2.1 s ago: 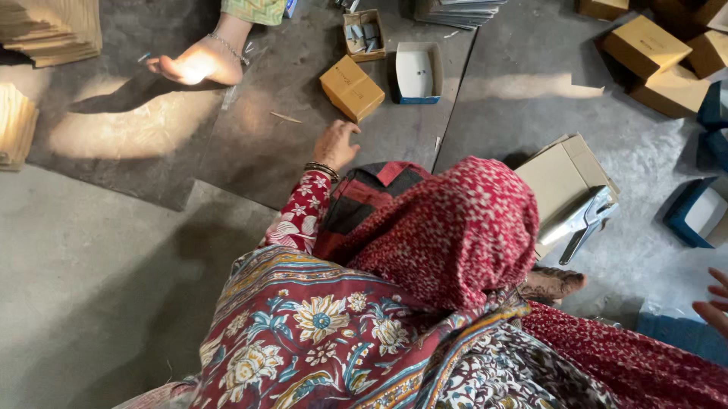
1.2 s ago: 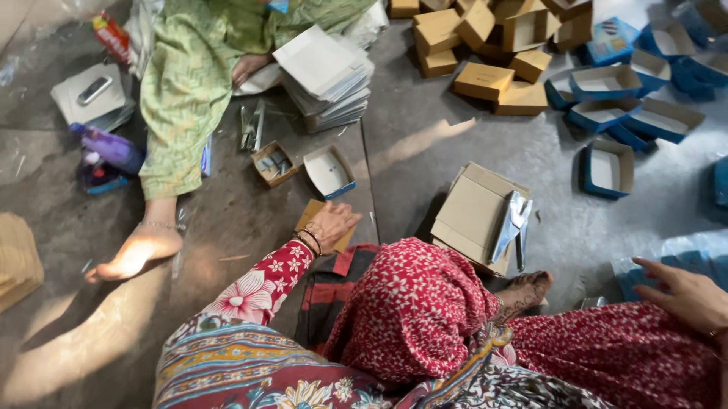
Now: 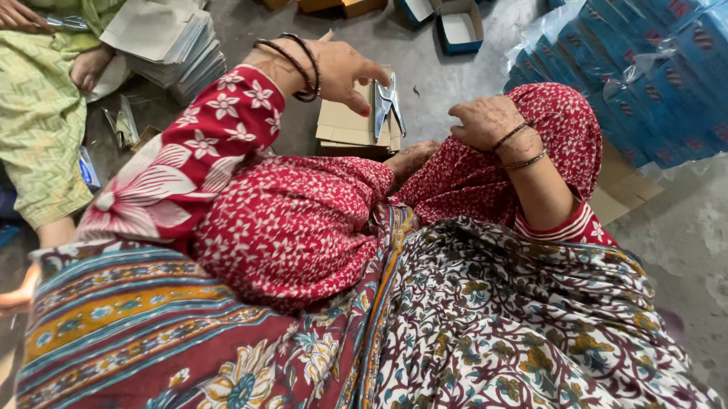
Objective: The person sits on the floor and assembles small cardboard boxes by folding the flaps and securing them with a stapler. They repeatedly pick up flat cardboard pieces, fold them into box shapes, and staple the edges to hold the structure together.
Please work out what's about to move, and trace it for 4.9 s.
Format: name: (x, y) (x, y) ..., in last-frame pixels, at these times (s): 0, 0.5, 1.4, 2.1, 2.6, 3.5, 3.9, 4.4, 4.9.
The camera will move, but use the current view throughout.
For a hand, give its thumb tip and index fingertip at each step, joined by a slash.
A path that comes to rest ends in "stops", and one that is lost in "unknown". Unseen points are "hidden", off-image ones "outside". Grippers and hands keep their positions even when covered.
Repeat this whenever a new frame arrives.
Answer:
metal plier stapler: (387, 107) (387, 107) (387, 107) (399, 70) (374, 45) (365, 33) (362, 25) hidden hidden
brown foldable cardboard box blank: (350, 116) (350, 116) (350, 116) (359, 92) hidden hidden outside outside outside
left hand: (363, 115)/(383, 83) (298, 216)/(319, 187) (358, 168)/(364, 153) (347, 112)/(337, 84) (389, 113)/(378, 94) (369, 97)/(370, 94) outside outside outside
right hand: (456, 128)/(456, 115) (456, 123)/(465, 119) (396, 96)/(398, 85) (381, 97)/(403, 56) (371, 42)/(383, 54) (363, 28)/(377, 44) (349, 60)/(363, 12) outside outside

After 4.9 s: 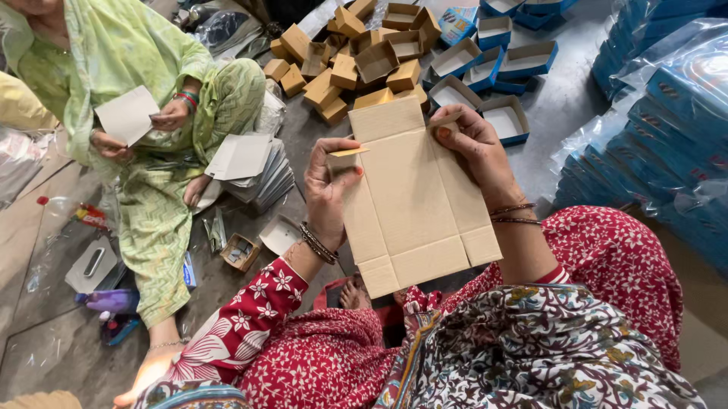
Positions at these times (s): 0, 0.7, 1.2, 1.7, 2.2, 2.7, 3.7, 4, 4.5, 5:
metal plier stapler: hidden hidden hidden (406, 212) (410, 195) (443, 165) (422, 232) (423, 230) (407, 260) (420, 203)
brown foldable cardboard box blank: (412, 193) (422, 192) (395, 177) (364, 149) (258, 107) (360, 161) (387, 187) (387, 189) (386, 191) (379, 137)
left hand: (359, 167)/(354, 148) (405, 134)/(413, 135) (378, 149)/(414, 137) (297, 116)/(324, 117) (202, 117)/(235, 97) (342, 149)/(364, 129) (384, 216)/(400, 182) (386, 215)/(402, 180) (388, 218)/(400, 186) (384, 178)/(361, 104)
right hand: (440, 132)/(436, 119) (411, 152)/(429, 128) (405, 147)/(413, 139) (405, 226)/(410, 201) (408, 222)/(423, 190) (454, 195)/(421, 181) (424, 262)/(410, 256) (417, 263)/(402, 244) (399, 291)/(401, 288) (405, 228)/(431, 200)

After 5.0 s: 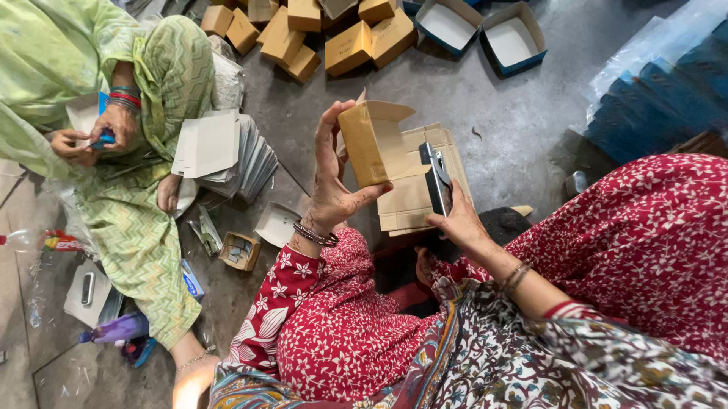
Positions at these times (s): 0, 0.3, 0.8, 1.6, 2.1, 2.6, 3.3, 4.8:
metal plier stapler: (437, 182) (441, 183) (453, 215) (453, 215) (453, 215) (453, 215) (453, 168) (444, 244)
brown foldable cardboard box blank: (375, 142) (398, 144) (412, 169) (427, 194) (427, 229) (414, 197) (389, 193) (392, 197)
left hand: (394, 194)/(340, 104) (384, 200)/(326, 110) (393, 182)/(392, 127) (401, 171)/(418, 150) (438, 175)/(439, 153) (390, 149)/(426, 152) (373, 238)/(402, 169) (410, 231)/(420, 179)
right hand: (426, 216)/(450, 173) (434, 191)/(446, 160) (459, 172)/(452, 158) (468, 167)/(454, 150) (450, 172)/(462, 170) (464, 161)/(463, 153) (475, 176)/(441, 181) (466, 300)/(423, 265)

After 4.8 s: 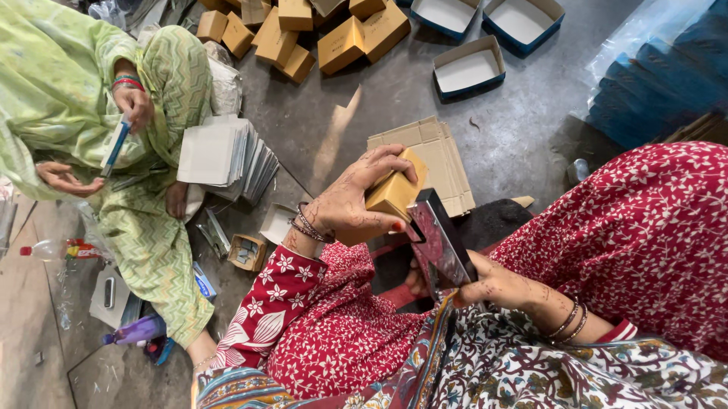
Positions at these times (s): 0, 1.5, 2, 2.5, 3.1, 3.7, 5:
metal plier stapler: (439, 243) (435, 160) (430, 192) hidden hidden (414, 159) (448, 174)
brown foldable cardboard box blank: (387, 195) (320, 201) stops
brown foldable cardboard box blank: (430, 162) (398, 170) (360, 138) (424, 187) (438, 218) (450, 234) (375, 183)
left hand: (402, 232)/(410, 179) (381, 181)/(367, 162) (330, 140)/(308, 105) (380, 153)/(373, 109) (419, 152)/(424, 141) (437, 171)/(463, 149) (383, 234)/(384, 157)
right hand: (462, 300)/(418, 264) (422, 195)/(438, 174) (424, 197)/(439, 165) (490, 157)/(502, 111) (470, 179)/(473, 145) (462, 175)/(474, 167) (470, 199)/(432, 188)

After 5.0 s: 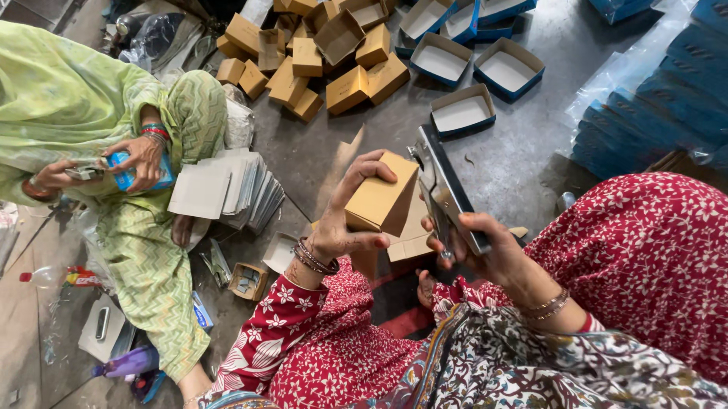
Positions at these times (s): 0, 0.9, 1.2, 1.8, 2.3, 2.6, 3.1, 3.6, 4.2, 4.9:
metal plier stapler: (446, 193) (456, 229) (442, 234) (431, 257) (428, 250) (434, 215) (431, 178) stops
brown foldable cardboard box blank: (381, 199) (394, 208) (398, 214) (386, 217) (384, 214) (380, 178) (410, 181) (411, 225) (415, 223) (415, 261)
left hand: (388, 246)/(388, 178) (407, 257)/(409, 193) (408, 262)/(413, 202) (400, 254)/(402, 195) (402, 250)/(406, 193) (403, 227)/(388, 145) (395, 227)/(365, 130) (396, 211)/(417, 171) (387, 203)/(413, 180) (419, 202)/(427, 192)
right hand: (466, 218)/(431, 210) (473, 288)/(432, 265) (430, 284)/(424, 284) (432, 314)/(417, 294) (426, 304)/(425, 301) (424, 250)/(432, 211) (459, 188)/(438, 186) (457, 213)/(442, 207) (459, 212)/(444, 190) (438, 215)/(447, 213)

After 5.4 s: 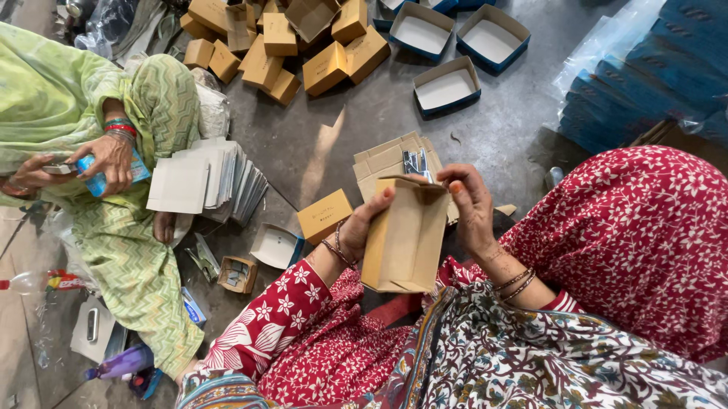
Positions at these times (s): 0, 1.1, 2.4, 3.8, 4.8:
metal plier stapler: (416, 164) (443, 185) (421, 232) (411, 261) (434, 193)
brown foldable cardboard box blank: (405, 234) (346, 200) (372, 215) (361, 210) (335, 197)
left hand: (388, 191)/(419, 188) (342, 263)/(355, 184) (372, 263)/(386, 203) (366, 260)/(377, 198) (353, 222)/(348, 186)
right hand: (450, 185)/(445, 175) (465, 230)/(420, 195) (416, 279)/(415, 274) (440, 312)/(411, 282) (422, 216)/(420, 201)

